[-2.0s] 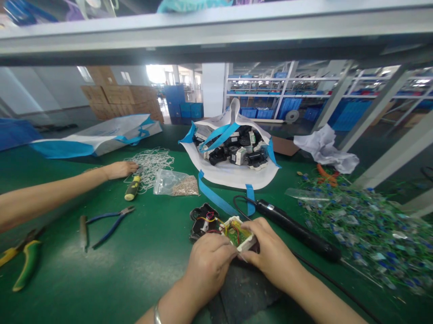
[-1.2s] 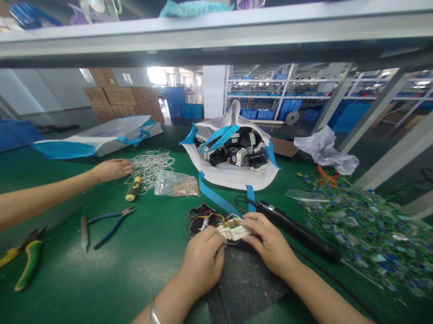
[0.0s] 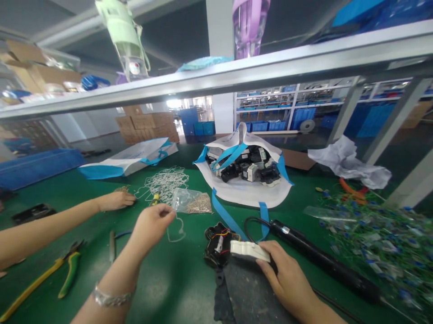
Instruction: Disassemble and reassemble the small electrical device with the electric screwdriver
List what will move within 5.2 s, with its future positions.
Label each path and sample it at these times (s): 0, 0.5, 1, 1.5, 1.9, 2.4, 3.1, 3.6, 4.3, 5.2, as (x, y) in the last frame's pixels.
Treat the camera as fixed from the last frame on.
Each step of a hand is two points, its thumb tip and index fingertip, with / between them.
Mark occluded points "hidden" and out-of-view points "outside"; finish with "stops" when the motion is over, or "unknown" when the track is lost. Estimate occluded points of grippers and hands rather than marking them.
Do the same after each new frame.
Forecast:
small electrical device with white and black casing: (248, 250) (244, 258) (253, 278) (255, 285) (251, 281) (248, 283) (245, 284) (243, 283) (242, 282) (251, 276)
black electric screwdriver: (319, 258) (319, 258) (319, 258) (319, 258) (316, 246) (311, 241) (293, 226) (279, 228) (279, 228) (317, 244)
left hand: (173, 209)/(172, 213) (209, 214)/(202, 199) (250, 287)/(253, 284) (252, 299)/(256, 297) (258, 304)/(265, 299) (258, 311)/(262, 304) (250, 305)/(256, 303) (249, 311)/(256, 308) (252, 316)/(257, 322) (250, 292)/(254, 290)
right hand: (260, 257)/(255, 247) (260, 268)/(255, 259) (283, 295)/(265, 276) (303, 276)/(286, 266) (309, 242)/(298, 226) unknown

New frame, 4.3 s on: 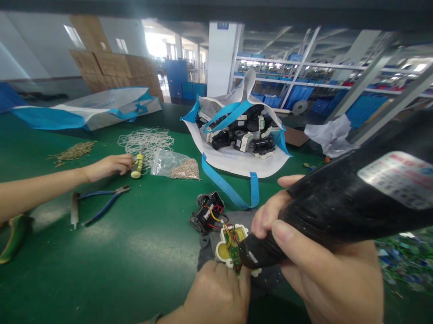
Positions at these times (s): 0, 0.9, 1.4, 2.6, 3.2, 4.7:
small electrical device with white and black casing: (232, 247) (244, 242) (240, 240) (238, 244) stops
black electric screwdriver: (342, 198) (394, 224) (392, 218) (340, 186) (338, 182) (335, 184)
left hand: (240, 277)/(245, 282) (241, 257)/(245, 254) (224, 238)/(231, 231) (232, 241)/(234, 241) (232, 241)/(232, 244) (232, 242)/(230, 247)
right hand: (270, 217)/(275, 226) (404, 213)/(418, 161) (372, 209)/(387, 167) (281, 204)/(288, 209) (276, 201)/(286, 200) (270, 204)/(283, 186)

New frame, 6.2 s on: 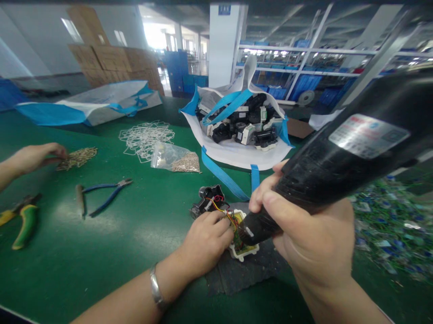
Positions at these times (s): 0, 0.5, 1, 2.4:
small electrical device with white and black casing: (239, 235) (240, 234) (241, 234) (242, 220)
black electric screwdriver: (325, 164) (297, 176) hidden (297, 217)
right hand: (266, 190)/(275, 171) (247, 196)/(255, 190) unknown

